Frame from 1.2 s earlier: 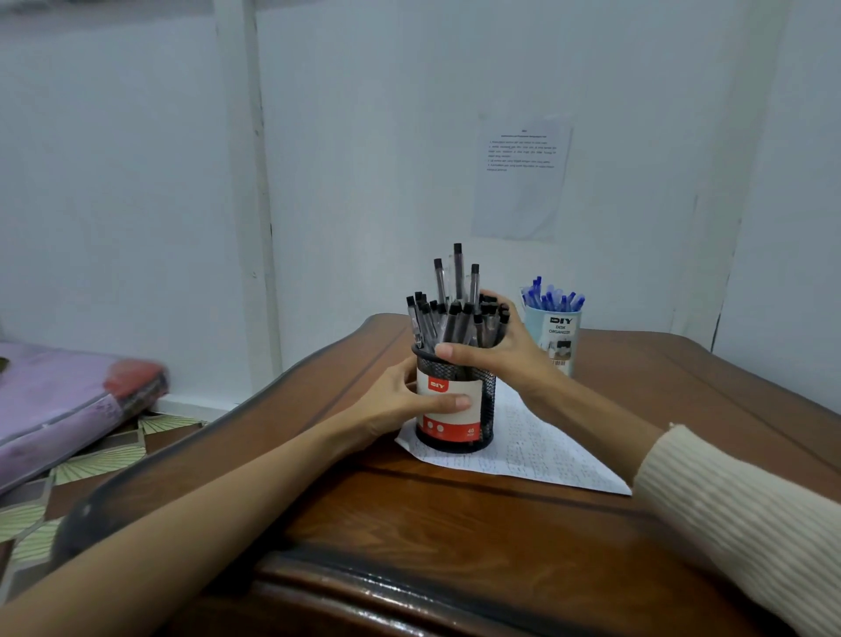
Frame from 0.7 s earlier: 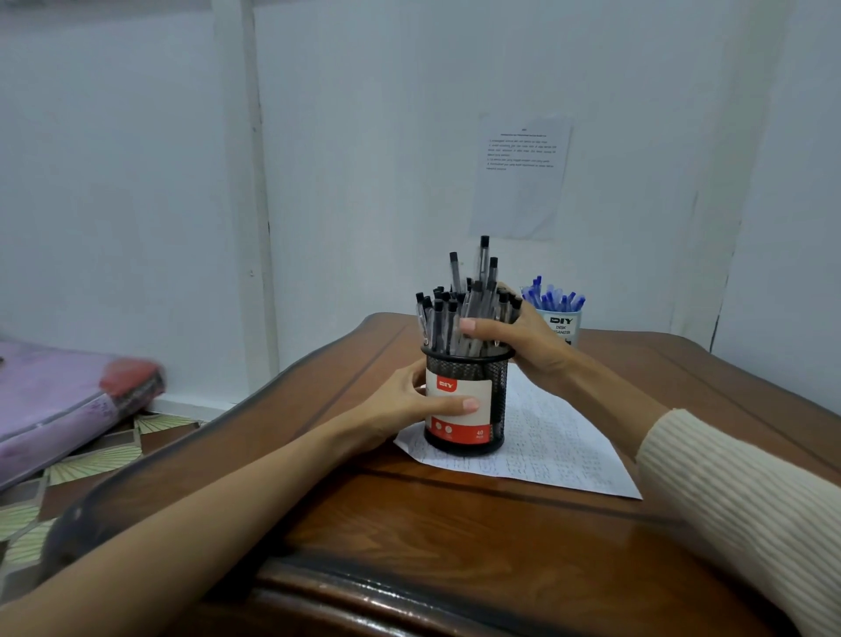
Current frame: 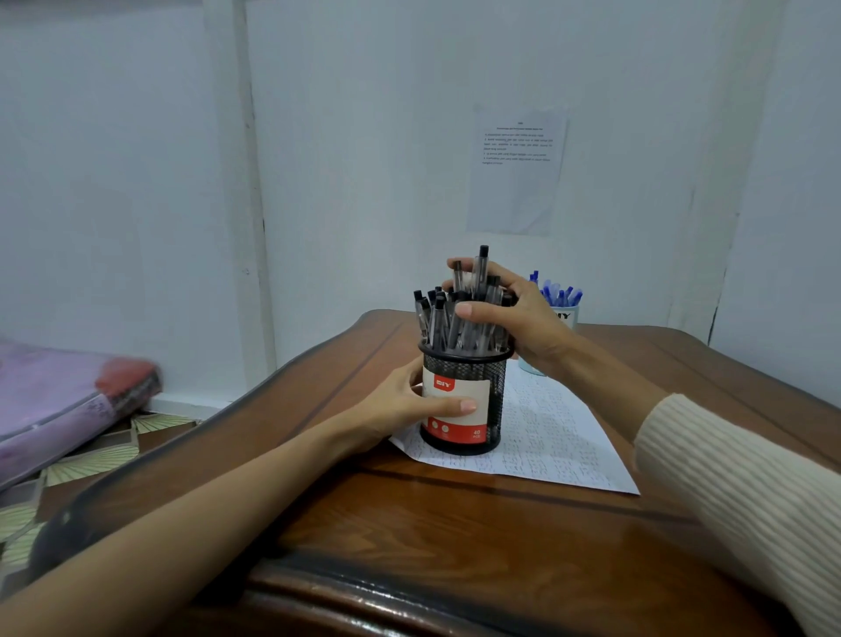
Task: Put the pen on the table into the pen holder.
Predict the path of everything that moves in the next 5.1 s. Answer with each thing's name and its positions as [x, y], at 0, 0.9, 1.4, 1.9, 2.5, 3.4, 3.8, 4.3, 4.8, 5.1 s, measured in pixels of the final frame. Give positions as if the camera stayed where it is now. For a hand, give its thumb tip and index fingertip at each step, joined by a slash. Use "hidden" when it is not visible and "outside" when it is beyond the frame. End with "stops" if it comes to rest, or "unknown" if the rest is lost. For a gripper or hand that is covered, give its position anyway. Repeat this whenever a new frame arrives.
black mesh pen holder with red and white label: [463, 402] [466, 402] [469, 404] [469, 404] [469, 403] [470, 404] [471, 403] [473, 372] [492, 322] [480, 337]
bunch of black-capped pens: [469, 317] [470, 319] [473, 320] [473, 319] [479, 305] [474, 320] [475, 318] [477, 292] [498, 266] [488, 286]
left hand: [471, 405]/[467, 364] [470, 397]/[473, 361] [470, 398]/[475, 361] [470, 403]/[475, 360] [467, 398]/[473, 361] [473, 397]/[472, 358] [483, 403]/[474, 350] [475, 372]/[469, 321] [502, 324]/[481, 289] [486, 336]/[473, 307]
right hand: [457, 313]/[447, 269] [455, 268]/[445, 266] [464, 256]/[428, 282] [461, 239]/[460, 211] [457, 279]/[463, 247] [438, 268]/[426, 252] [540, 395]/[532, 378] [517, 413]/[514, 387] stops

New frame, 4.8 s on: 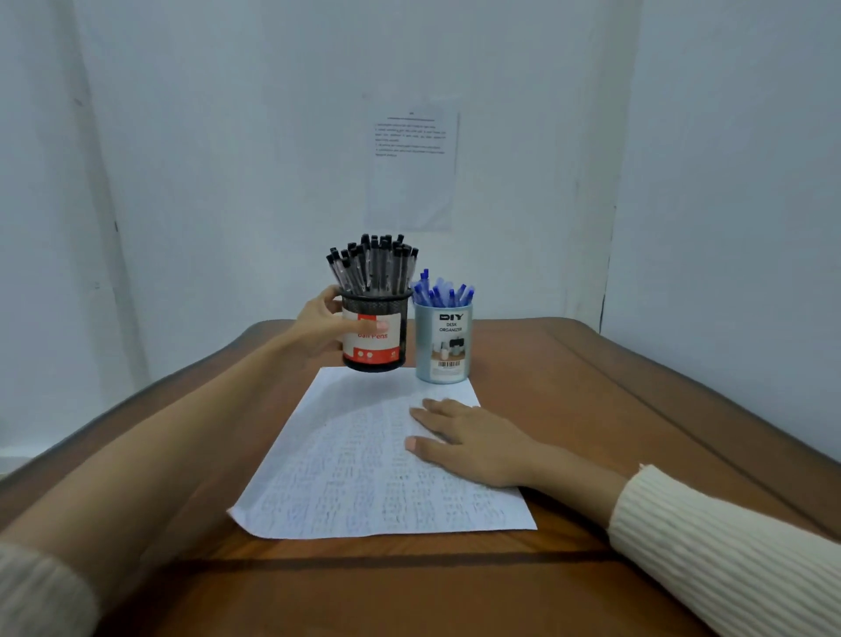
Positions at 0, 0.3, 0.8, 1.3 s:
black mesh pen holder with red and white label: [374, 332] [367, 349] [375, 350] [373, 352]
bunch of black-capped pens: [374, 267] [370, 291] stops
left hand: [386, 333]/[366, 294] [374, 346]/[361, 314] [384, 347]/[371, 324] [377, 409]/[370, 397]

